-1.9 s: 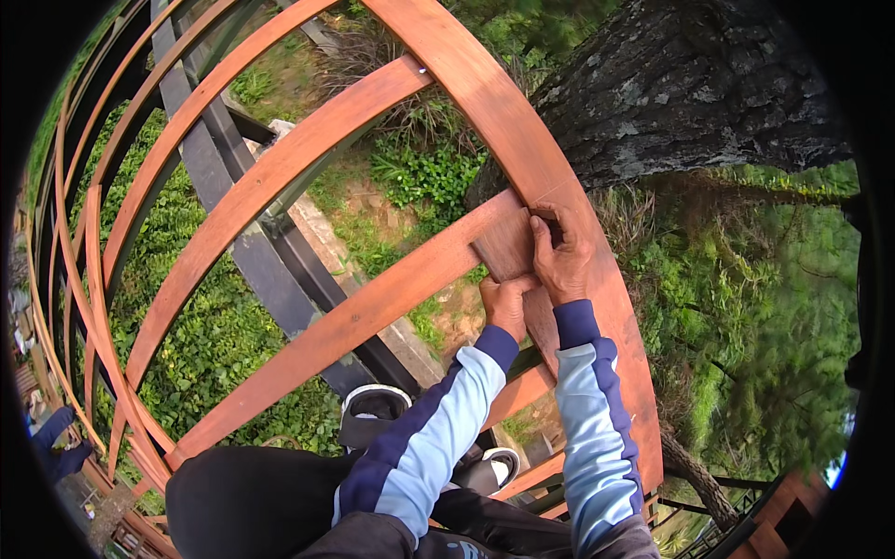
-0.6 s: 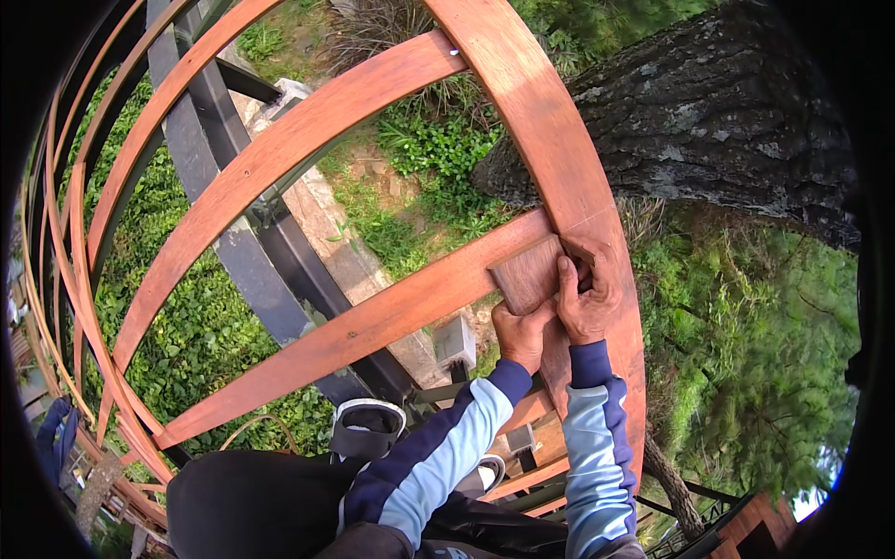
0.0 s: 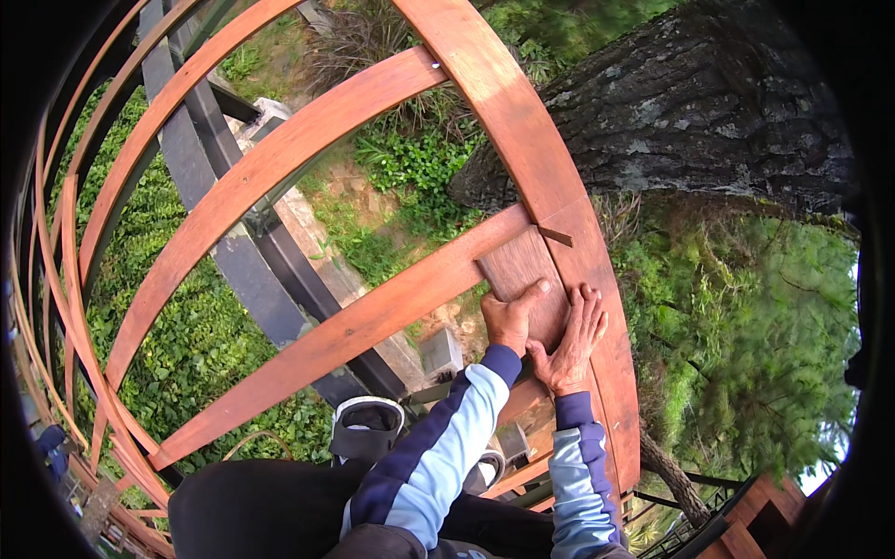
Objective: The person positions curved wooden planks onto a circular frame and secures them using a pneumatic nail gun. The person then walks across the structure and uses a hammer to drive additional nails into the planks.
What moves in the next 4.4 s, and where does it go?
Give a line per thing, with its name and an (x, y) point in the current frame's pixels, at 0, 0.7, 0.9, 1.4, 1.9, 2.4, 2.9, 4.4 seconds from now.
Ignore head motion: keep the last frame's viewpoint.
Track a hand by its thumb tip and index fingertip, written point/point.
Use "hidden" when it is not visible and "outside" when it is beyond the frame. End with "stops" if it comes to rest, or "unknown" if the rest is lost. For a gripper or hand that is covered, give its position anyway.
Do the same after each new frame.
long reddish-brown wooden plank: (548, 324) (545, 327) (544, 327) (550, 329) (545, 322) (541, 316) (533, 295) (557, 373)
small dark wooden spacer: (555, 236) (555, 236) (555, 236) (555, 236) (555, 236) (555, 236) (555, 236) (584, 274)
left hand: (544, 281)/(532, 276) (413, 104)/(470, 167) (447, 115)/(480, 188) (468, 108)/(495, 190) (457, 125)/(487, 203) (600, 365)/(568, 363) (600, 346)/(591, 328) (562, 329)/(578, 303)

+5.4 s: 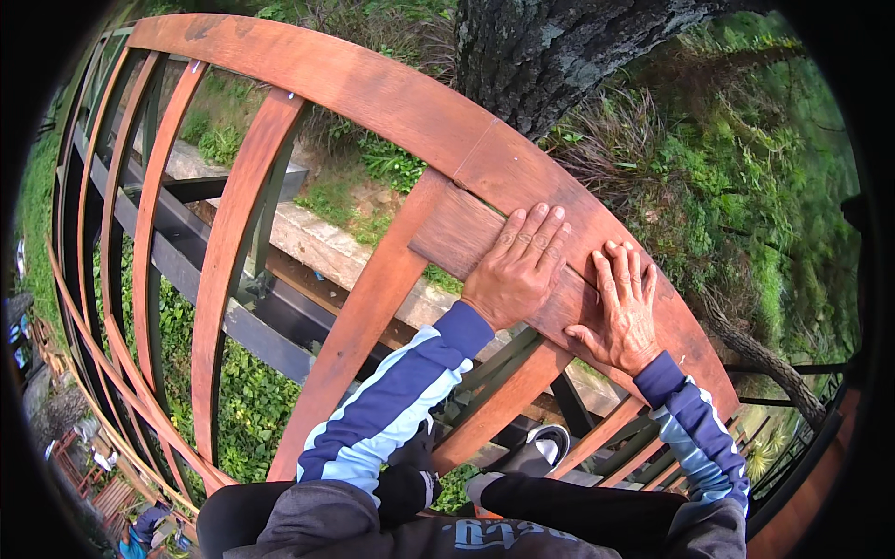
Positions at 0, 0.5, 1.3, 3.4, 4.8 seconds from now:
long reddish-brown wooden plank: (571, 310) (601, 341) (616, 322) stops
orange pneumatic nail gun: hidden hidden (538, 544) (430, 508) (763, 482)
left hand: (555, 262)/(563, 226) (533, 342)/(577, 259) (512, 292)/(576, 228) (525, 302)/(593, 243) (541, 328)/(596, 254)
right hand: (566, 323)/(597, 247) (562, 317)/(599, 247) (584, 527)/(581, 519) (420, 521)/(438, 522) (762, 478)/(772, 459)

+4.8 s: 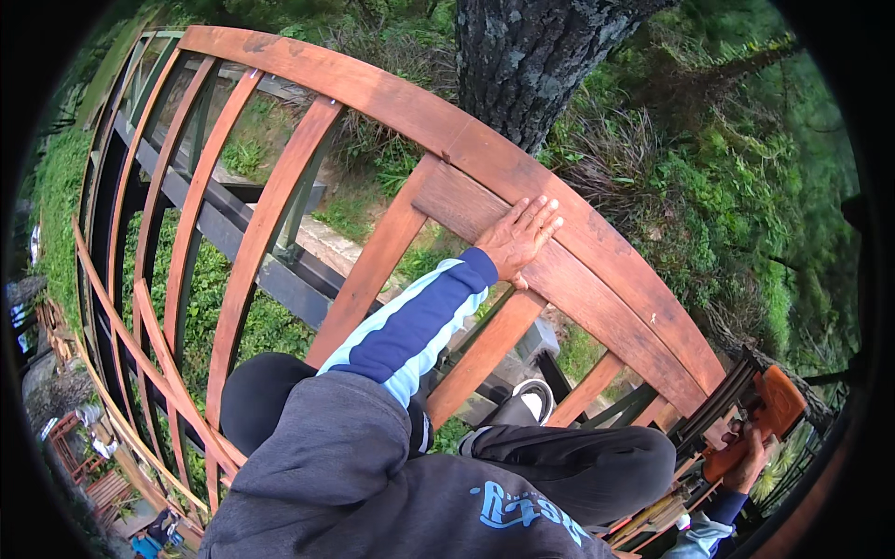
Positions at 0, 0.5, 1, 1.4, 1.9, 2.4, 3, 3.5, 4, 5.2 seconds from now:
orange pneumatic nail gun: (748, 416) (706, 232) (600, 192) (531, 160) (438, 166) (420, 152) (447, 166) (435, 183) (438, 172) (435, 172)
left hand: (520, 286)/(558, 219) (526, 289)/(560, 221) (530, 286)/(562, 223) (530, 284)/(550, 222) (529, 287)/(570, 236) (532, 290)/(552, 242) (532, 288)/(566, 240) (531, 294)/(556, 254) (533, 290)/(548, 258) (538, 281)/(546, 248)
right hand: (752, 428)/(761, 412) (738, 268)/(733, 221) (671, 222)/(635, 202) (590, 188)/(569, 161) (505, 201)/(486, 190) (489, 175)/(472, 165) (498, 185)/(482, 171) (499, 225)/(490, 208) (502, 209)/(494, 199) (498, 209)/(492, 196)

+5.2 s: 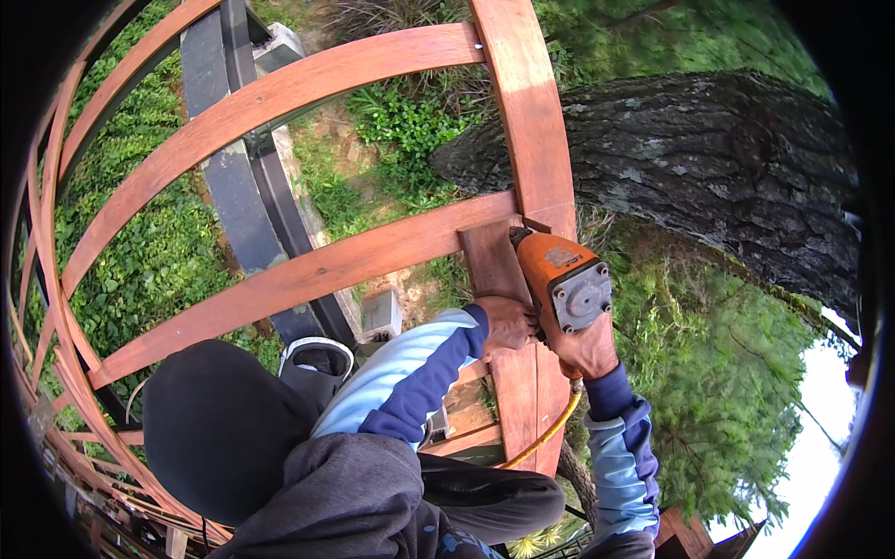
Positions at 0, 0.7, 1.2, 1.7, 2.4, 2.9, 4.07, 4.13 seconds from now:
orange pneumatic nail gun: (562, 282) (557, 285) (554, 283) (550, 280) (547, 279) (553, 277) (537, 282) (537, 282)
left hand: (488, 347)/(514, 326) (483, 353)/(512, 334) (482, 362)/(511, 339) (503, 348)/(533, 329) (489, 347)/(509, 332) (500, 344)/(531, 326) (478, 362)/(527, 337) (478, 362)/(526, 337)
right hand: (541, 312)/(544, 295) (533, 314)/(534, 299) (530, 313)/(530, 298) (527, 309)/(526, 291) (530, 309)/(526, 286) (536, 309)/(532, 278) (523, 314)/(514, 280) (522, 313)/(513, 279)

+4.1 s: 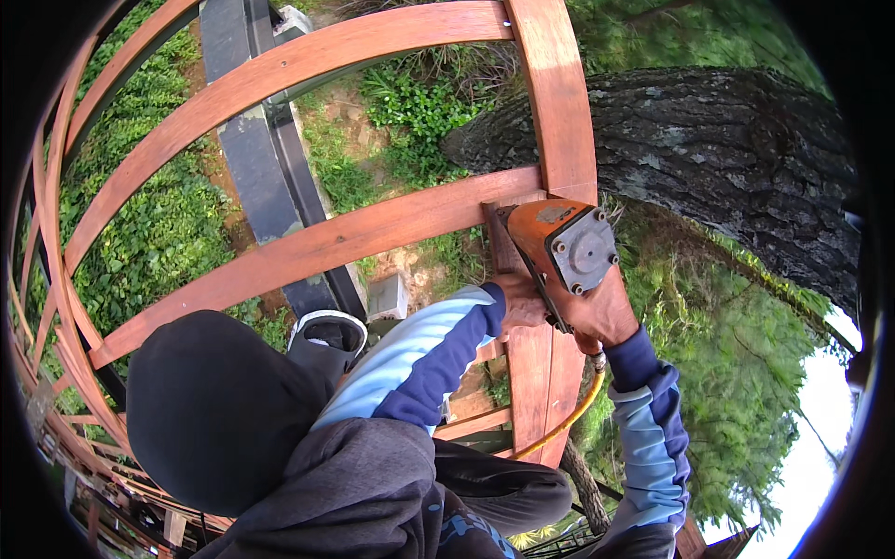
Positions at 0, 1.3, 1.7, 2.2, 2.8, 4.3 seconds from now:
small dark wooden spacer: (555, 197) (549, 189) (532, 152) (539, 150) (650, 276) (551, 396)
orange pneumatic nail gun: (562, 252) (563, 478) (536, 481) (528, 486) (512, 491) (501, 495)
left hand: (491, 338)/(540, 314) (536, 228)/(549, 193) (530, 159)/(531, 155) (544, 159)/(537, 149) (638, 283)/(643, 276) (542, 388)/(548, 392)
right hand: (546, 282)/(538, 248) (563, 476)/(566, 473) (537, 481)/(542, 478) (528, 486)/(533, 484) (511, 488)/(514, 487) (499, 490)/(498, 488)

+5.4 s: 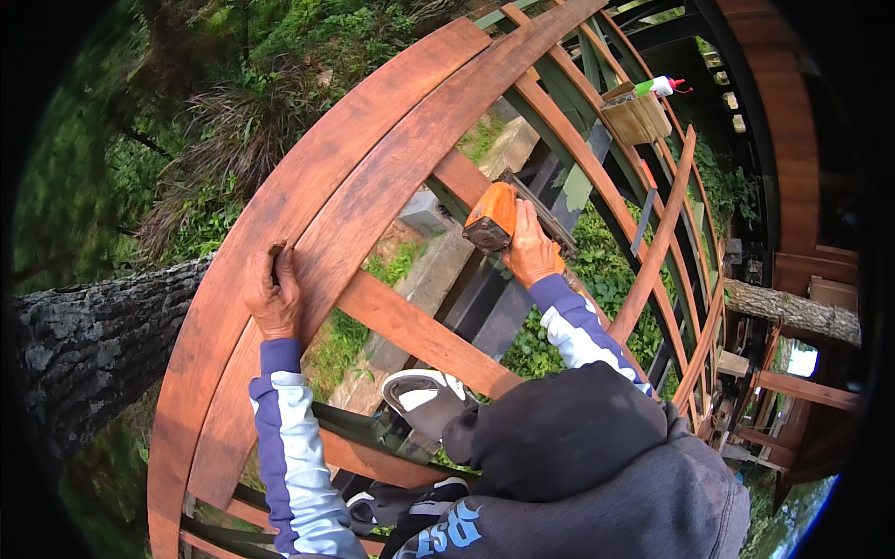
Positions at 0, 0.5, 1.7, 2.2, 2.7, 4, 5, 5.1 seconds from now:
long reddish-brown wooden plank: (366, 203) (366, 203) (347, 231) (346, 235) (345, 235) (321, 273) (318, 296) (317, 295)
small dark wooden spacer: (275, 252) (277, 250) (283, 245) (279, 244) (275, 244) (300, 230) (310, 232) (310, 235)
left hand: (284, 250)/(280, 246) (285, 248)/(280, 244) (290, 248)/(285, 248) (286, 248)/(282, 251) (284, 248)/(279, 252) (300, 256)/(291, 240) (327, 300)/(323, 297) (325, 300)/(321, 297)
right hand: (507, 243)/(520, 199) (502, 259)/(529, 207) (362, 225)/(360, 212) (361, 228)/(360, 213) (363, 226)/(361, 212) (326, 218)/(324, 214) (336, 224)/(338, 220) (334, 228)/(336, 224)

